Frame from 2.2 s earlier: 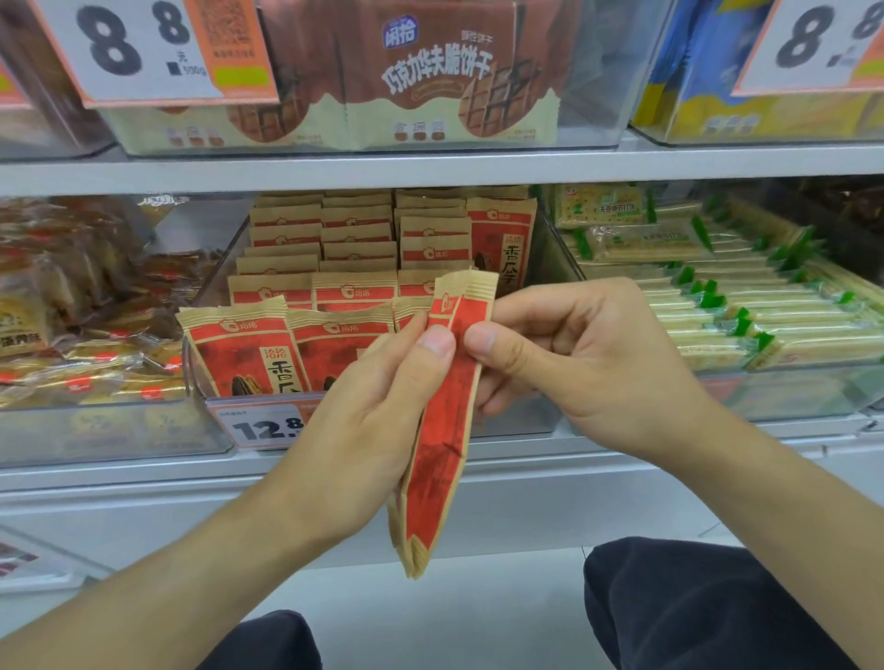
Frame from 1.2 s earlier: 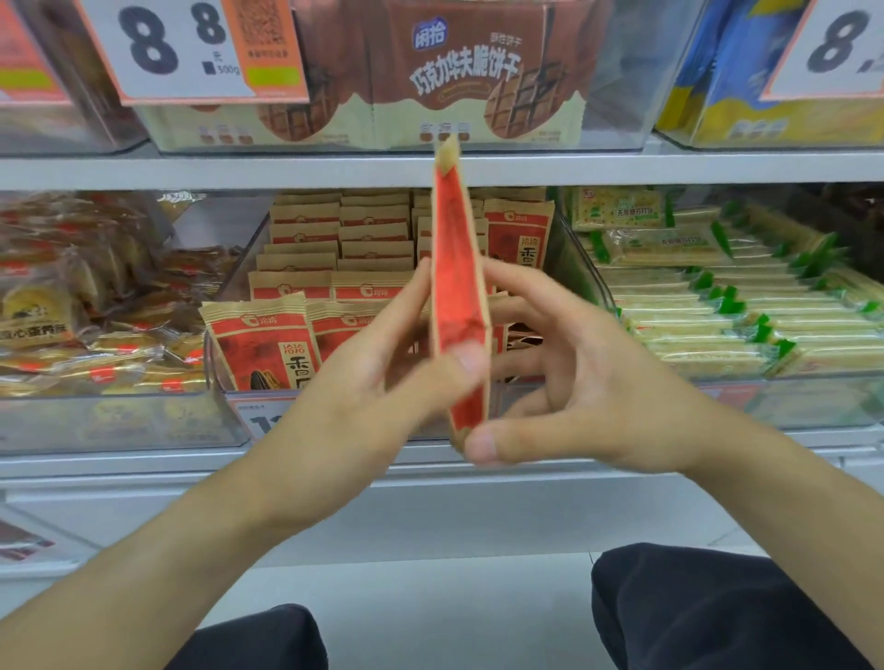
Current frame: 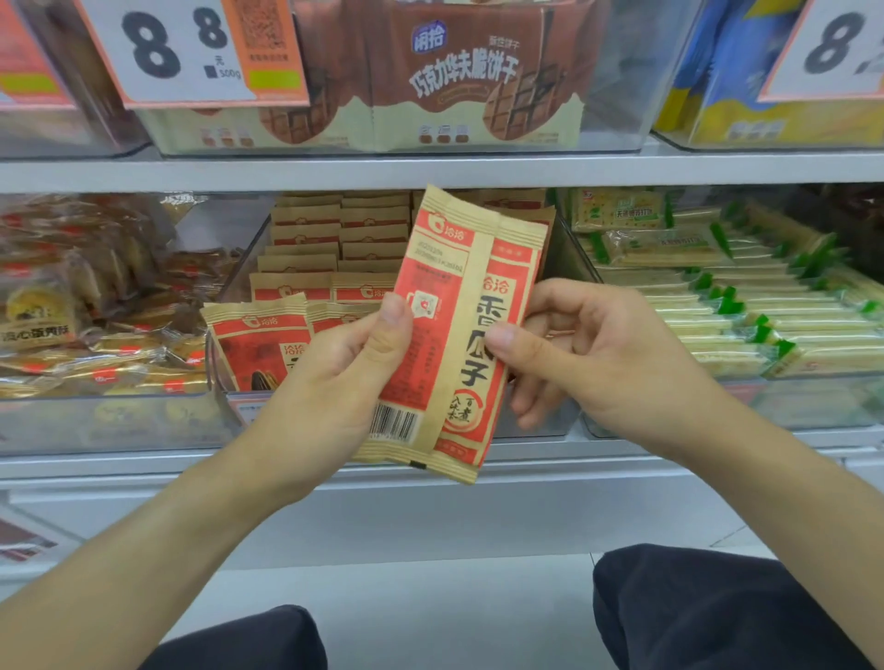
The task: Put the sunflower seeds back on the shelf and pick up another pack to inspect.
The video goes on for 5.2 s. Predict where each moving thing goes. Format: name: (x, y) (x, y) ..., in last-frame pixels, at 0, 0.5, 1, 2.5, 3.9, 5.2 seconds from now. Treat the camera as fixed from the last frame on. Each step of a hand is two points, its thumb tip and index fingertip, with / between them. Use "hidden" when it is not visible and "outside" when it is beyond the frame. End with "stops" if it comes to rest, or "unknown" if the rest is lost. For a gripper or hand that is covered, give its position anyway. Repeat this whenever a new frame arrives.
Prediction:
red and tan sunflower seed pack: (450, 336) (455, 401) (435, 421) (494, 372) (611, 261) hidden
red and tan sunflower seed pack: (536, 235) (536, 235) (536, 235) (536, 235) (536, 235) (519, 256)
left hand: (401, 313)/(471, 346) (427, 337)/(454, 325) (433, 336)/(436, 287) (457, 464)/(473, 299) (526, 362)/(518, 314) (536, 367)/(527, 347)
right hand: (498, 344)/(488, 328) (508, 328)/(481, 350) (482, 349)/(458, 389) (527, 332)/(515, 311) (650, 312)/(650, 294) (502, 279)/(533, 185)

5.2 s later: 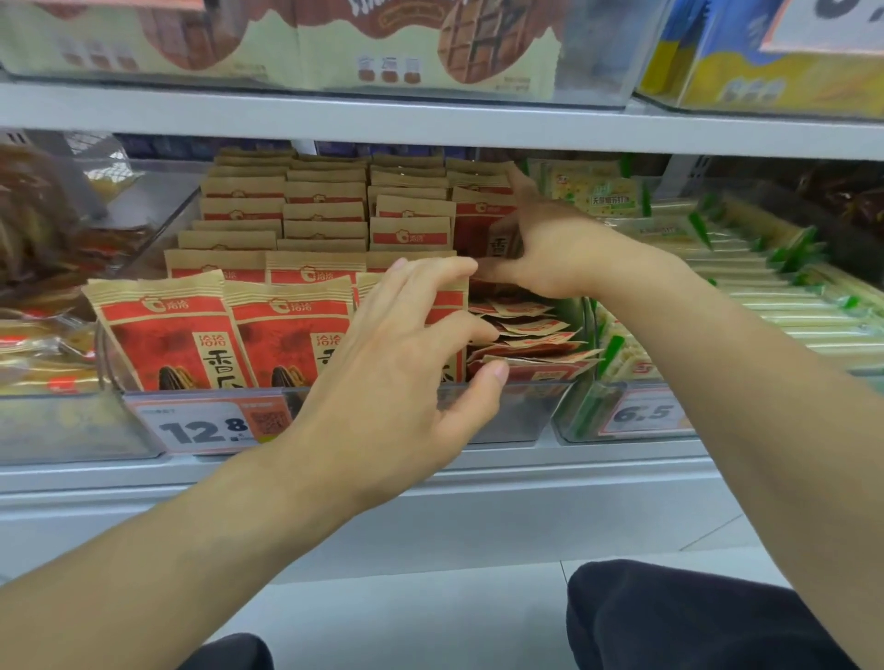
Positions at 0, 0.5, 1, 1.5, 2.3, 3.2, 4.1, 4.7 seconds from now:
red and tan sunflower seed pack: (486, 238) (492, 240) (622, 154) (466, 419) (450, 375) (492, 437) (519, 377) (561, 338)
left hand: (502, 363)/(492, 340) (484, 363)/(487, 324) (458, 290)/(399, 163) (423, 289)/(456, 335) (367, 258)/(424, 317) (460, 299)/(480, 253) (513, 339)/(491, 244) (537, 475)/(545, 266)
right hand: (468, 265)/(504, 163) (540, 236)/(520, 226) (685, 72)/(709, 76) (534, 236)/(486, 282) (506, 498)/(443, 371) (492, 342)/(469, 299) (525, 527)/(470, 286) (582, 470)/(498, 262)

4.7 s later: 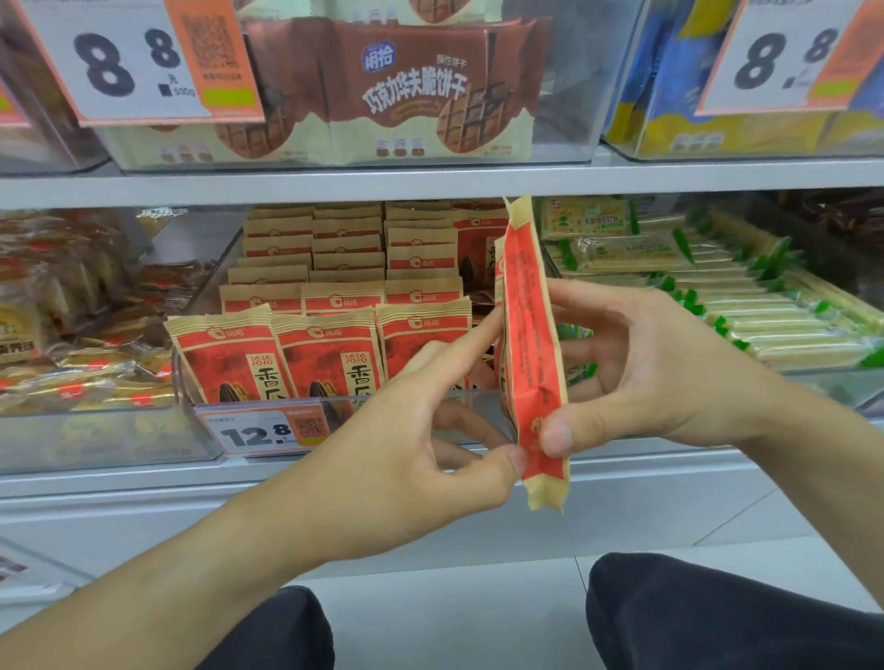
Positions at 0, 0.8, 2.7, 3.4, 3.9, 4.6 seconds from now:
red and tan sunflower seed pack: (530, 354) (495, 365) (407, 385) (429, 399) (450, 397) (461, 447)
left hand: (522, 457)/(524, 297) (486, 364)/(523, 333) (381, 284)/(425, 300) (438, 315)/(452, 304) (420, 316)/(472, 338) (462, 337)/(501, 335)
right hand: (553, 451)/(490, 292) (510, 432)/(519, 248) (436, 532)/(410, 348) (434, 554)/(417, 345) (484, 382)/(508, 314) (498, 379)/(500, 369)

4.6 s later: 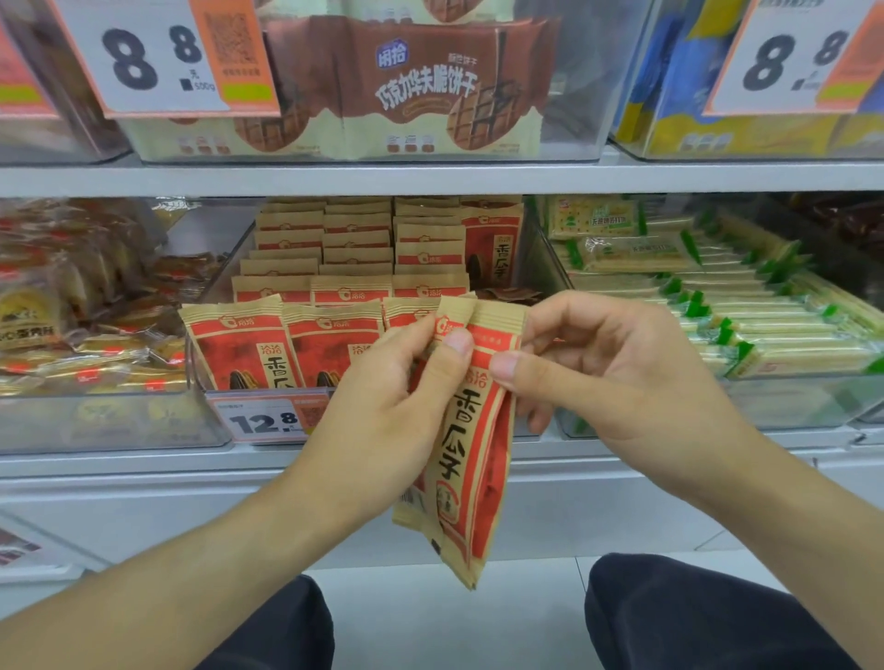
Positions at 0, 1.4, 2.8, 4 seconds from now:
red and tan sunflower seed pack: (463, 435) (497, 352) (579, 265) hidden
left hand: (466, 329)/(505, 329) (497, 449)/(482, 272) (470, 356)/(464, 268) (484, 370)/(475, 287)
right hand: (500, 370)/(503, 361) (515, 357)/(527, 263) (610, 267)/(618, 266) (517, 275)/(503, 256)

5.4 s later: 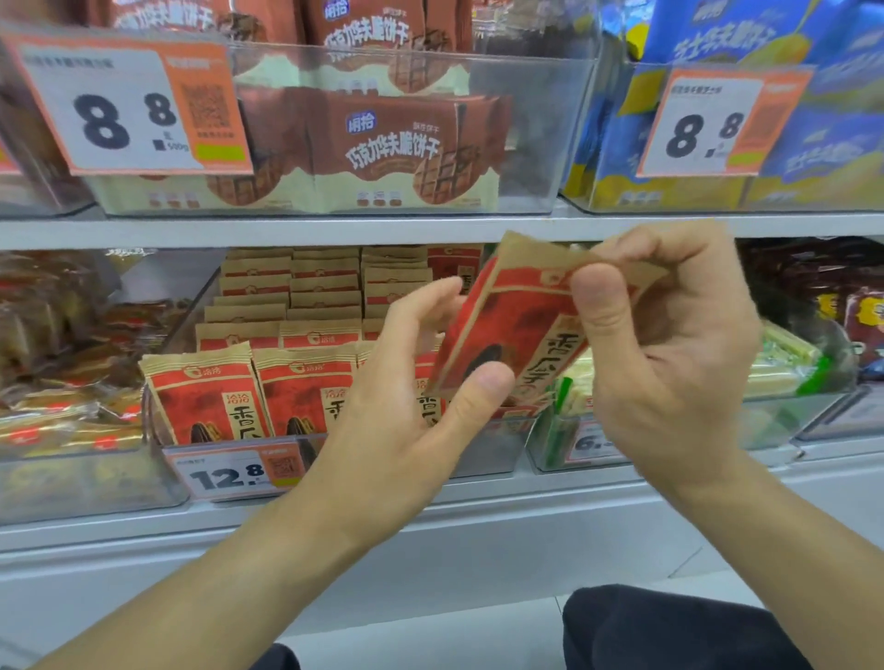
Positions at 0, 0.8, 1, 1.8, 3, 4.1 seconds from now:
red and tan sunflower seed pack: (532, 325) (466, 432) (456, 427) (423, 367) (455, 396) (517, 343)
left hand: (502, 361)/(473, 285) (431, 340)/(480, 365) (416, 332)/(467, 365) (369, 305)/(409, 314) (446, 332)/(463, 354) (501, 441)/(509, 330)
right hand: (587, 260)/(617, 258) (512, 311)/(468, 338) (494, 326)/(471, 345) (489, 405)/(485, 289) (453, 368)/(464, 318) (519, 434)/(485, 295)

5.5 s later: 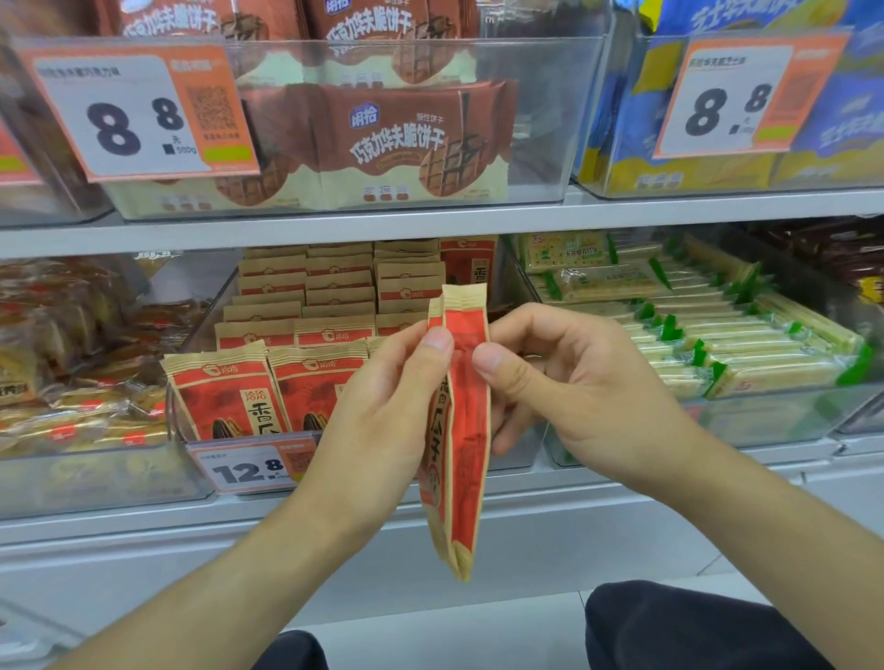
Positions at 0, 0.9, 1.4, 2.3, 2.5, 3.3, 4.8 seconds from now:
red and tan sunflower seed pack: (459, 428) (451, 370) (438, 379) (444, 456) (457, 457) (481, 331) (512, 295)
left hand: (446, 334)/(481, 330) (491, 455)/(456, 300) (461, 374)/(474, 327) (462, 375)/(459, 340) (440, 353)/(427, 308) (483, 424)/(440, 268) (472, 420)/(464, 328)
right hand: (483, 360)/(468, 362) (497, 474)/(444, 326) (488, 460)/(456, 319) (465, 432)/(479, 422) (473, 409)/(479, 405) (505, 364)/(503, 277) (566, 300)/(531, 274)

